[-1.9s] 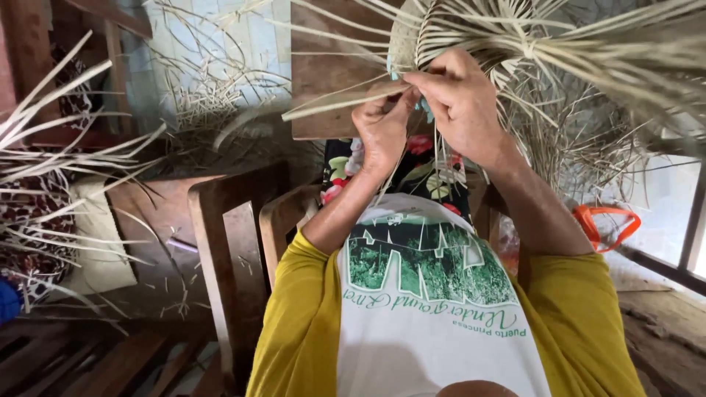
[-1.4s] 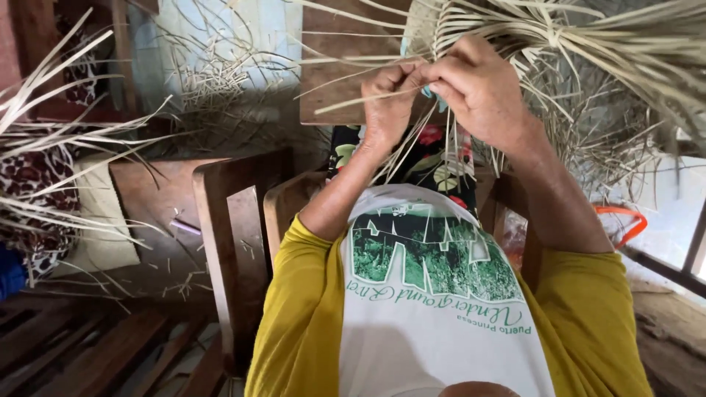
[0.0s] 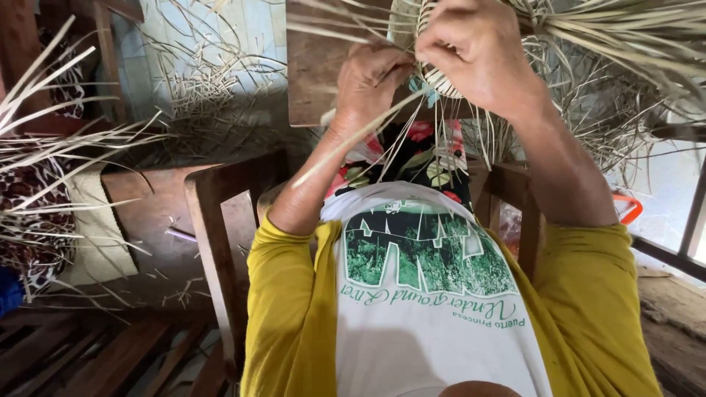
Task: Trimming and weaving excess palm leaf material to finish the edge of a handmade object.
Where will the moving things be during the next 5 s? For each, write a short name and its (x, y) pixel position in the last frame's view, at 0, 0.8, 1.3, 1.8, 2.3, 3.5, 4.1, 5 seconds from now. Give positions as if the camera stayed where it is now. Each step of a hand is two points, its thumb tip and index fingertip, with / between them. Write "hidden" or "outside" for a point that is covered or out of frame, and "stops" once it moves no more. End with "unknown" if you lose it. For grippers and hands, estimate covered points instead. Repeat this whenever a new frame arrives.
left hand: (408, 70)/(416, 69) (417, 62)/(414, 76) (419, 67)/(413, 69) (421, 63)/(418, 64) (421, 62)/(418, 66) (392, 70)/(407, 75) (416, 69)/(409, 66) (408, 64)/(407, 61)
right hand: (413, 43)/(419, 51) (443, 48)/(452, 46) (440, 59)/(455, 69) (407, 26)/(396, 32) (464, 53)/(479, 49) (471, 56)/(468, 48) (423, 58)/(420, 50) (411, 66)/(407, 56)

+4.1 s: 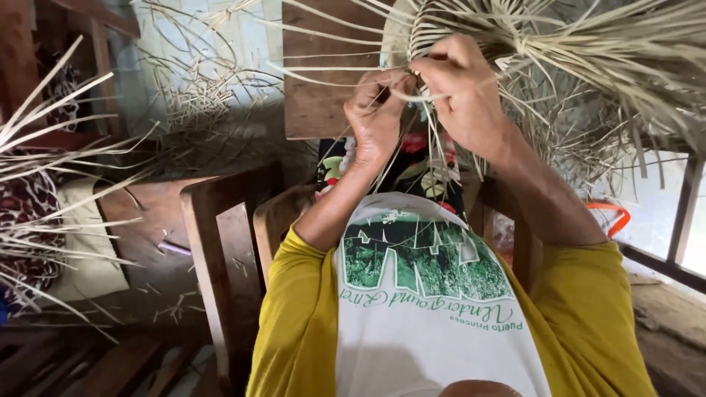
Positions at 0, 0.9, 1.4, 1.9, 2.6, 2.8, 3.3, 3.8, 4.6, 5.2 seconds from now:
right hand: (419, 73)/(416, 65) (408, 81)/(404, 71) (410, 99)/(419, 101) (420, 113)/(405, 114) (408, 50)/(386, 48) (407, 48)/(404, 50) (397, 49)/(400, 58) (432, 88)/(427, 98) (403, 56)/(419, 76) (478, 34)/(487, 58)

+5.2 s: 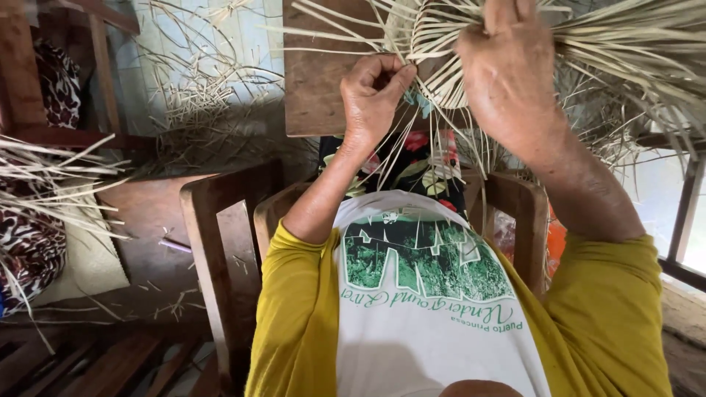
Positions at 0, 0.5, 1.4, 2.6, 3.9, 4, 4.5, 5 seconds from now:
left hand: (413, 66)/(407, 77) (405, 73)/(392, 86) (411, 66)/(408, 81) (396, 86)/(383, 94) (399, 78)/(402, 95) (397, 80)/(403, 92) (401, 77)/(402, 85) (399, 71)/(399, 82)
right hand: (481, 29)/(489, 54) (391, 48)/(377, 68) (374, 151)/(353, 137) (390, 56)/(403, 53) stops

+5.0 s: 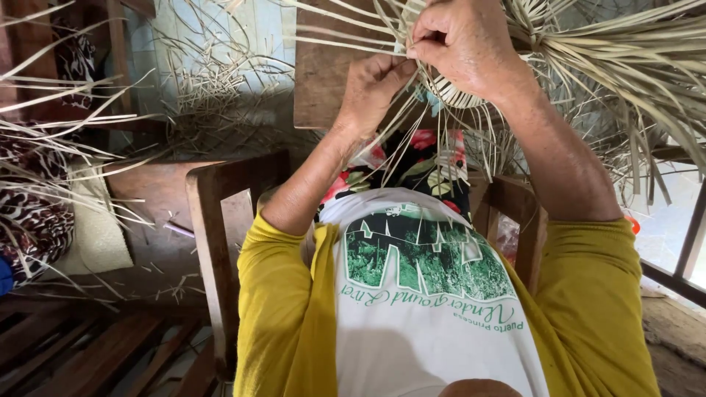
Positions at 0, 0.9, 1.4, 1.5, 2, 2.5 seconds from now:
right hand: (401, 48)/(414, 46) (407, 61)/(411, 55) (418, 81)/(422, 80) (423, 92)/(440, 101) (437, 135)/(445, 137) (437, 170)/(425, 174)

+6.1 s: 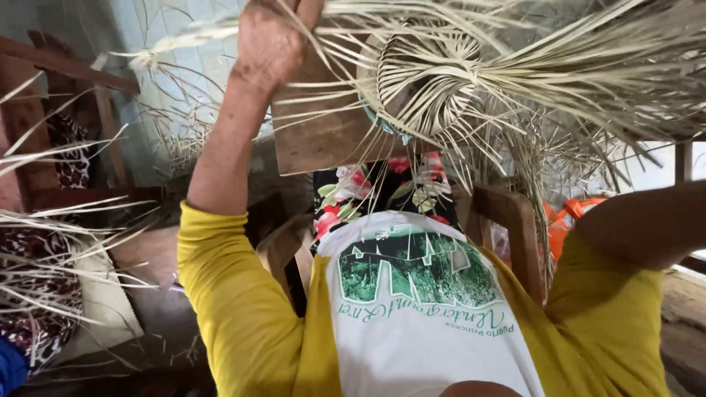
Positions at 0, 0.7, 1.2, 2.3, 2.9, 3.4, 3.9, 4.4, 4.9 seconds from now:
bundle of loose palm leaf strips: (287, 22) (332, 30) (339, 32) hidden hidden hidden hidden hidden hidden
single long palm leaf strip: hidden hidden hidden hidden (412, 208) (393, 209) (375, 204) (397, 206) (384, 197)
left hand: (306, 17)/(290, 49) (307, 17)/outside (311, 23)/(324, 8) (273, 75)/(248, 51) (403, 219)/(409, 210) (375, 193)/(378, 198) (257, 161)/(263, 161) (387, 212)/(388, 208) (394, 211)/(386, 199)
right hand: (696, 220)/(619, 226) (424, 27)/(423, 34) (424, 37)/(427, 25) unknown

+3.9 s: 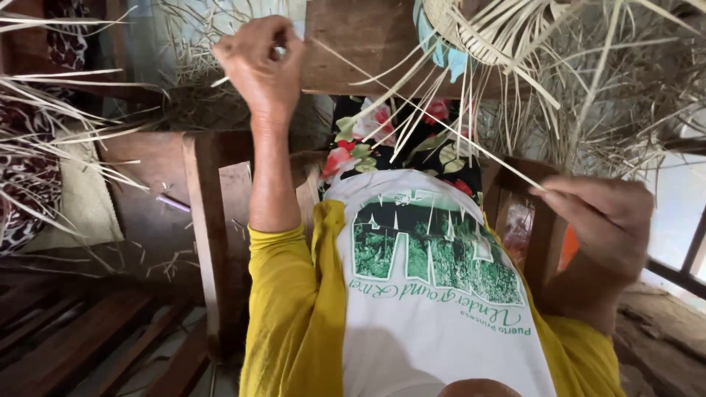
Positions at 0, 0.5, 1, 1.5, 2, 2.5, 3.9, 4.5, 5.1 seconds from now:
single long palm leaf strip: (421, 112) (455, 110) (439, 101) (468, 104) (431, 118) (324, 21) (392, 19) (376, 78) (399, 65)
left hand: (288, 33)/(295, 33) (442, 115)/(446, 109) (452, 115)/(443, 99) (466, 107)/(467, 95) (412, 129)/(398, 137) (394, 96)/(391, 99) (337, 40)/(359, 64) (404, 91)/(396, 96) (449, 102)/(449, 104)
right hand: (544, 197)/(535, 189) (485, 126)/(471, 105) (455, 125)/(453, 118) (471, 110)/(464, 104) (484, 98)/(476, 101) (476, 113)/(464, 119) (469, 112)/(460, 127) (462, 102)/(452, 106) (448, 107)/(441, 111)

